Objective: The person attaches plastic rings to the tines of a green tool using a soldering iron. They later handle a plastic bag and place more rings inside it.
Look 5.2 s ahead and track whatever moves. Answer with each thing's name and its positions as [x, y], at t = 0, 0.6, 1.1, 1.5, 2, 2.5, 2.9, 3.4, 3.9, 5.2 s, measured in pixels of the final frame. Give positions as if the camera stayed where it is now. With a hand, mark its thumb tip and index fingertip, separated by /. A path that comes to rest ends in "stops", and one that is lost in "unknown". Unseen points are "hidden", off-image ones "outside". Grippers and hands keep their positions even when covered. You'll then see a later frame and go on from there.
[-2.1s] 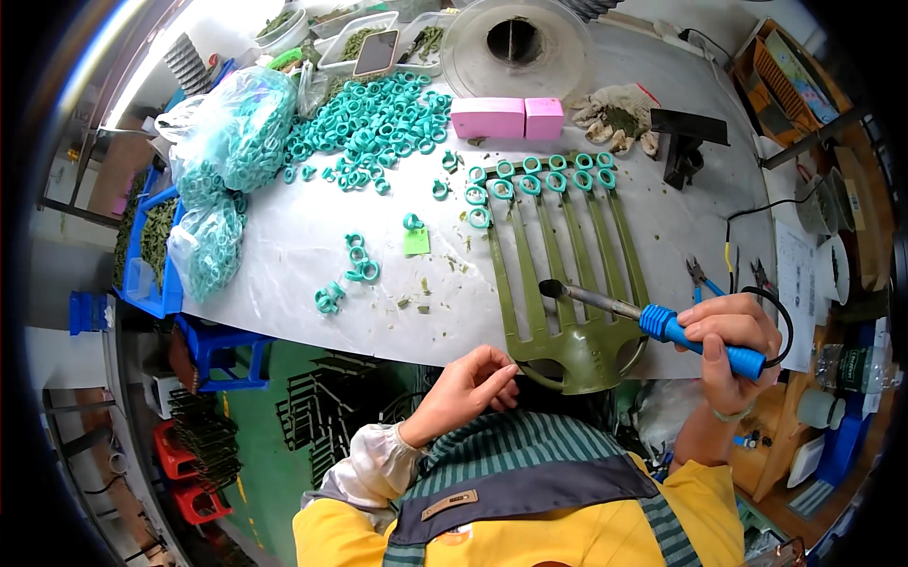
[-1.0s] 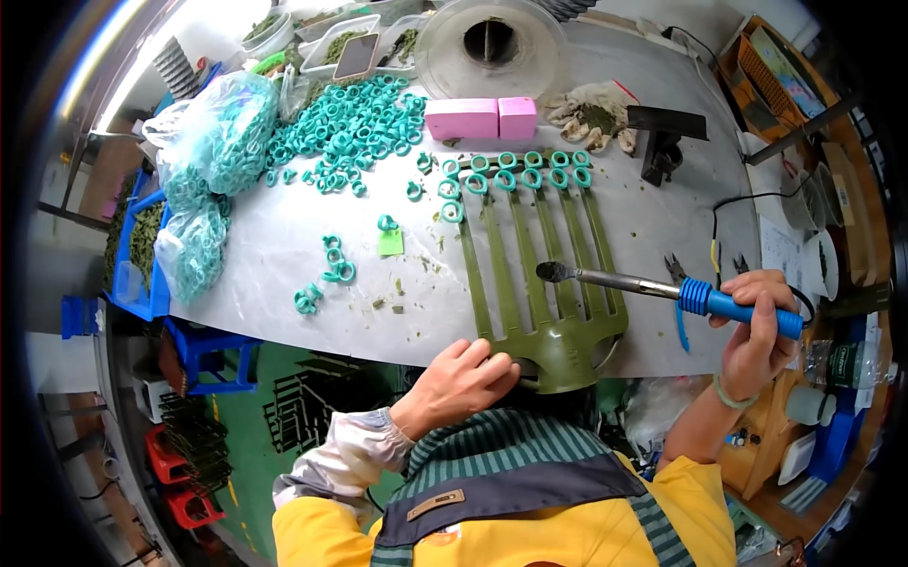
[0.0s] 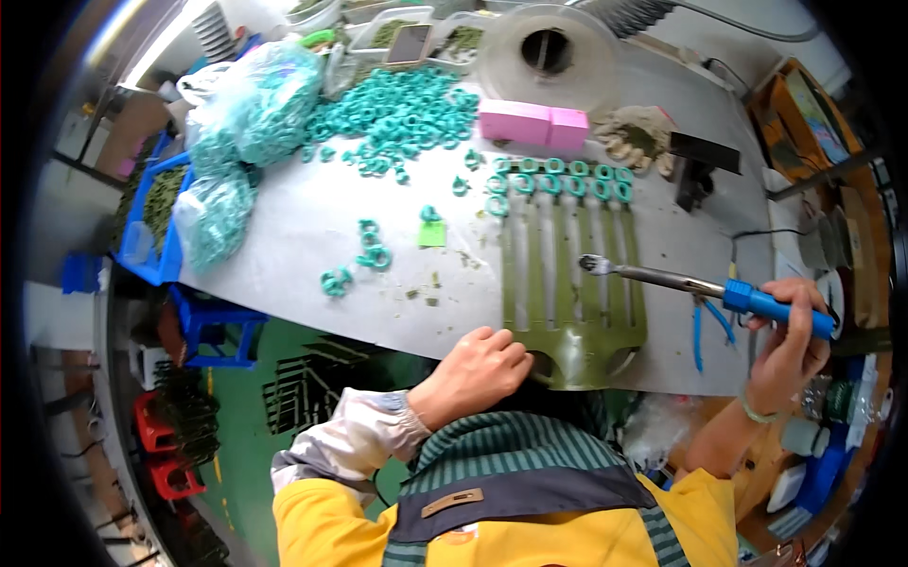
blue-handled soldering iron: [724, 292] [703, 295] [670, 278] [651, 260] [667, 277] [671, 283] [682, 280] [660, 259] [685, 297] [696, 301]
teal plastic ring: [367, 227] [376, 222] [458, 220] [533, 206] stops
teal plastic ring: [369, 238] [369, 238] [369, 238] [369, 238] [369, 238] [370, 218] [504, 210] [550, 209] [558, 206] [558, 206]
left hand: [511, 374]/[519, 359] [380, 229]/[363, 223] [465, 232]/[470, 210] [524, 218]/[539, 199] [517, 205]/[525, 189] [371, 216]/[379, 205] [499, 219]/[513, 195] [550, 219]/[564, 201] [378, 247]/[375, 238] [396, 224]/[398, 218]
right hand: [801, 295]/[781, 294] [775, 299]/[757, 297] [742, 282]/[722, 281] [711, 274]/[692, 270] [732, 287]/[715, 285] [737, 291]/[718, 290] [745, 292]/[727, 290] [720, 277]/[704, 274] [749, 307]/[732, 306] [761, 313]/[742, 311]

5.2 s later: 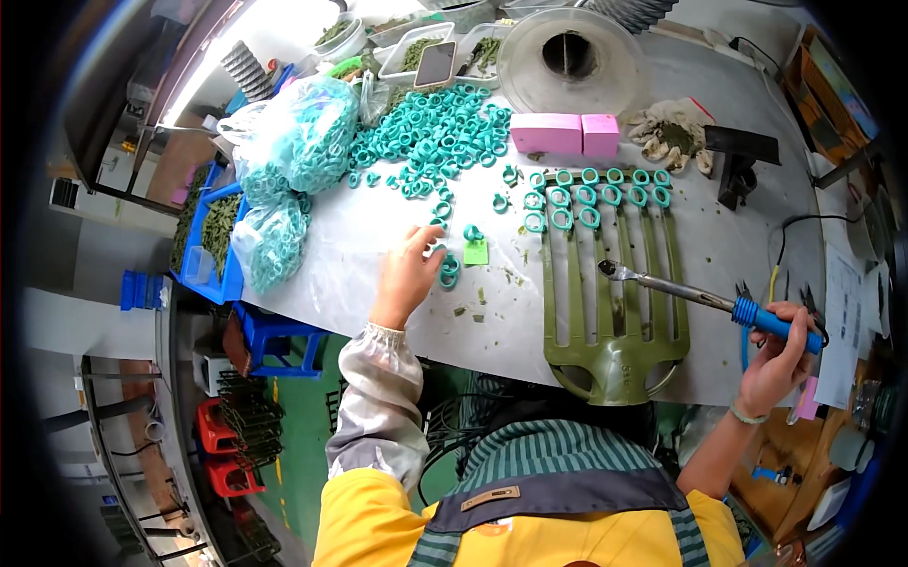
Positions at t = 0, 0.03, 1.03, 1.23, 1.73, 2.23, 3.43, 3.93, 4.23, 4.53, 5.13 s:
blue-handled soldering iron: [733, 308] [734, 307] [718, 269] [740, 291] [739, 305] [745, 308] [754, 302] [738, 282] [761, 311] stops
teal plastic ring: [433, 248] [434, 248] [617, 220] stops
teal plastic ring: hidden hidden [439, 227] [439, 227] [431, 227] [411, 248] [576, 227] [638, 221] stops
teal plastic ring: [472, 234] [472, 234] [472, 234] [472, 234] [472, 234] [472, 234] [472, 234] [472, 234] [472, 234] [465, 233] [438, 255]
left hand: [436, 247]/[439, 241] [438, 249]/[440, 243] [610, 231]/[623, 211] [611, 233]/[625, 210] [442, 230]/[426, 220] [421, 252]/[416, 249] [582, 238]/[596, 213] [630, 231]/[645, 211] [584, 189]/[584, 177] [474, 224]/[455, 223] [447, 258]/[449, 239]
right hand: [800, 317]/[781, 316] [800, 317]/[781, 316] [774, 286]/[760, 283] [795, 306]/[777, 305] [800, 320]/[784, 319] [807, 322]/[789, 321] [808, 322]/[793, 319] [792, 303]/[777, 300] [814, 330]/[798, 327] stops

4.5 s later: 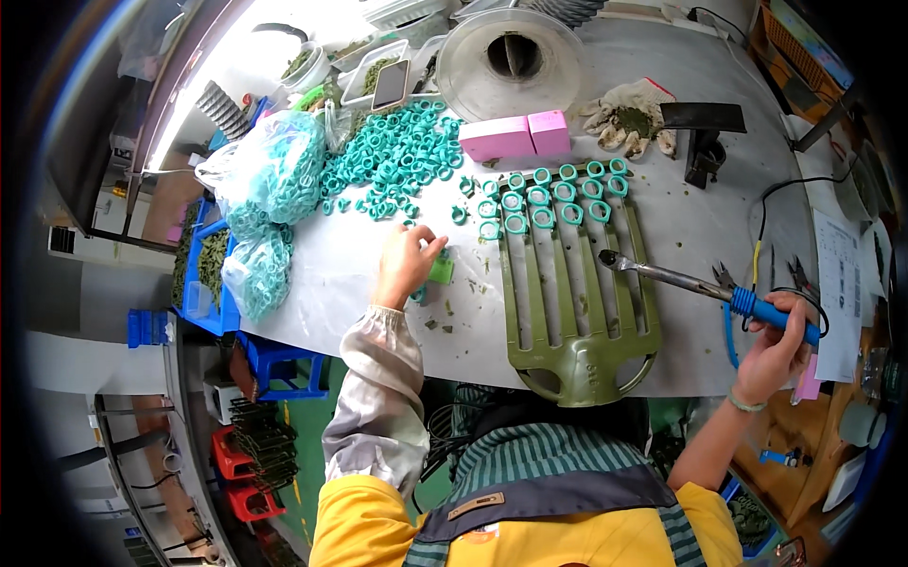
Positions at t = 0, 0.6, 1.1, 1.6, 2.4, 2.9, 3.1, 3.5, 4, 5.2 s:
blue-handled soldering iron: [732, 296] [732, 300] [752, 297] [742, 262] [748, 301] [751, 306] [759, 303] [754, 288] [763, 313] [720, 294]
teal plastic ring: [433, 247] [408, 271] [521, 230] [620, 213] stops
teal plastic ring: hidden [417, 279] [417, 279] [417, 279] [412, 270] [421, 252] [516, 233] [633, 230] stops
left hand: [442, 236]/[425, 237] [418, 272]/[419, 254] [524, 241]/[532, 216] [624, 219]/[633, 201] [413, 277]/[417, 262] [414, 250]/[422, 235] [516, 250]/[525, 220] [625, 240]/[642, 220] [512, 191]/[515, 179] [599, 249]/[614, 227]
right hand: [798, 307]/[779, 308] [802, 311]/[786, 309] [812, 314]/[796, 309] [786, 282]/[771, 277] [811, 315]/[794, 314] [817, 320]/[800, 316] [814, 318]/[797, 317] [800, 304]/[785, 300] [817, 332]/[806, 325] [768, 313]/[751, 312]

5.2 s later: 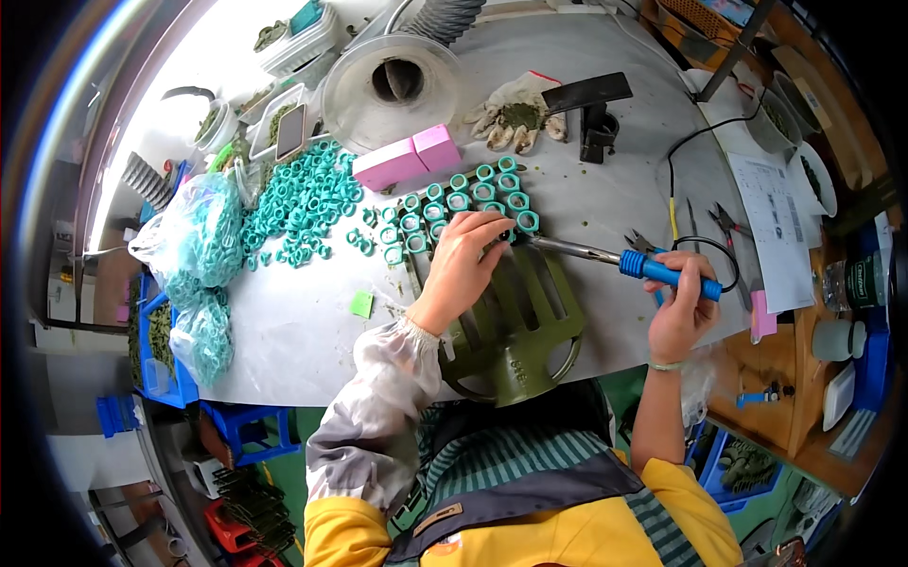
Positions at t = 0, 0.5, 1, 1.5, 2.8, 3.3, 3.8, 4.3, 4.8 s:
blue-handled soldering iron: [621, 259] [696, 214] [652, 91] [613, 88] stops
large translucent plastic bag: [199, 231] [199, 231] [199, 231] [197, 236] [162, 341] [238, 363] [277, 356] [254, 348] [266, 316]
left hand: [502, 247]/[511, 222] [476, 245]/[475, 225] [252, 367]/[240, 366] [192, 254]/[152, 268] [101, 308]/[95, 287] [207, 337]/[203, 319] [213, 369]/[194, 345] [229, 385]/[240, 376] [232, 340]/[223, 343]
right hand: [690, 264]/[671, 268] [765, 219]/[744, 218] [695, 82]/[683, 79] [695, 128]/[685, 139] [210, 327]/[217, 320] [302, 276]/[287, 271] [315, 347]/[284, 297] [283, 365]/[296, 317] [309, 387]/[301, 376]

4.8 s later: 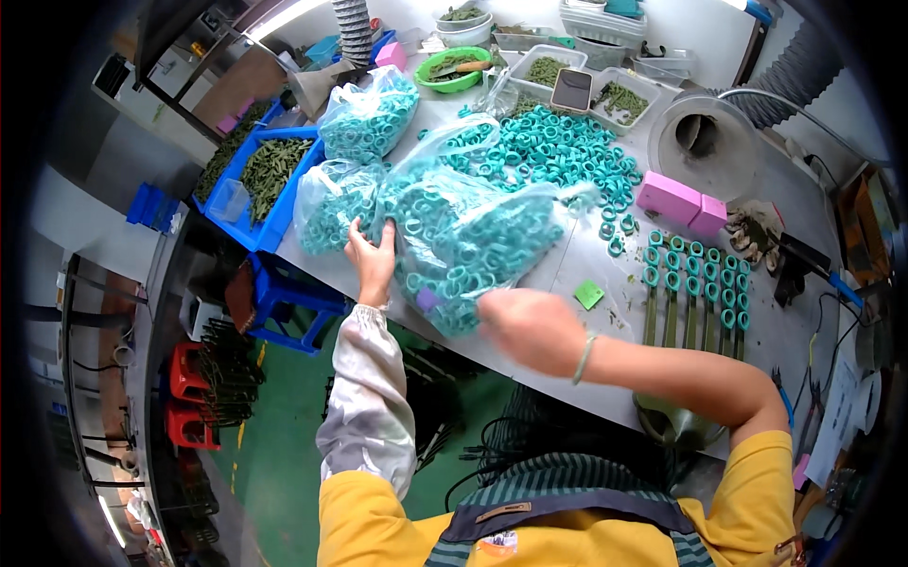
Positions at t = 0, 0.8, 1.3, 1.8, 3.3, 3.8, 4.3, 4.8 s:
large translucent plastic bag: [468, 234] [469, 204] [437, 180] [424, 185] [455, 96] [464, 104] [412, 161] [425, 121]
left hand: [381, 225]/[361, 220] [379, 239]/[386, 237] [338, 174]/[340, 170] [356, 133]/[353, 127] [429, 207]/[410, 202] [402, 227]/[388, 225] [414, 124]/[351, 83] [371, 132]/[381, 110]
right hand: [487, 336]/[483, 320] [420, 238]/[412, 234] [438, 101]/[422, 96] [419, 112]/[412, 95] outside outside [293, 90]/[332, 92] [472, 131]/[474, 118]

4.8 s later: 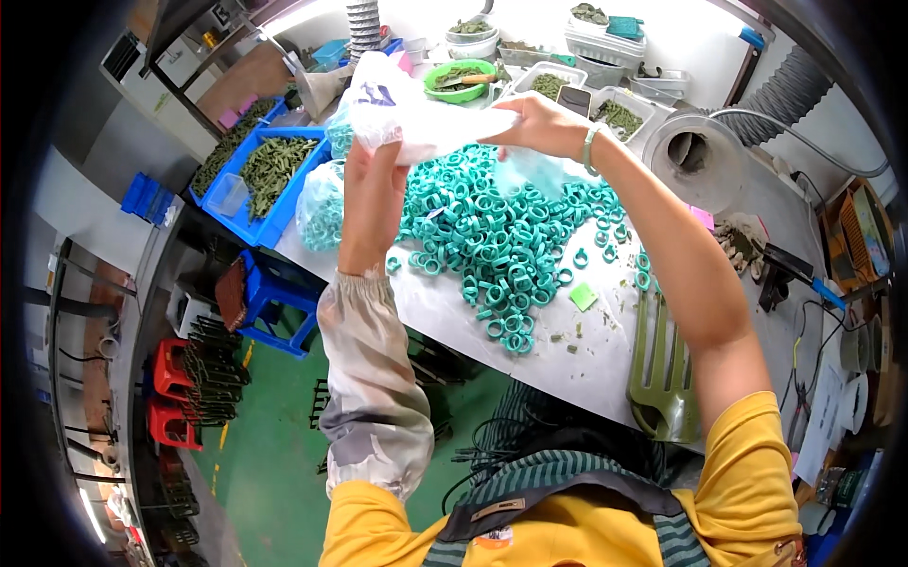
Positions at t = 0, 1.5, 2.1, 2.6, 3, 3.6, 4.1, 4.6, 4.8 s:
blue-handled soldering iron: [813, 281] [813, 281] [813, 281] [813, 281] [813, 283] [833, 334] [826, 378] [802, 410] [767, 400]
large translucent plastic bag: [440, 128] [436, 349] [411, 367] hidden hidden hidden hidden hidden hidden
teal plastic ring: [580, 258] [580, 258] [580, 258] [580, 258] [580, 258] hidden hidden [592, 283] [616, 300]
left hand: [390, 133]/[398, 114] [423, 337]/[432, 321] [407, 372]/[409, 361] [422, 337]/[426, 333] [462, 380]/[464, 375] [575, 283]/[585, 270] [589, 261]/[580, 248] [599, 297]/[597, 287] [612, 312]/[620, 298]
right hand: [480, 140]/[481, 129] [422, 341]/[432, 321] [471, 437]/[466, 424] [807, 332]/[797, 331] [834, 285]/[830, 291] [852, 358]/[848, 346] [842, 408]/[841, 395] [824, 439]/[819, 429] [797, 420]/[787, 413]

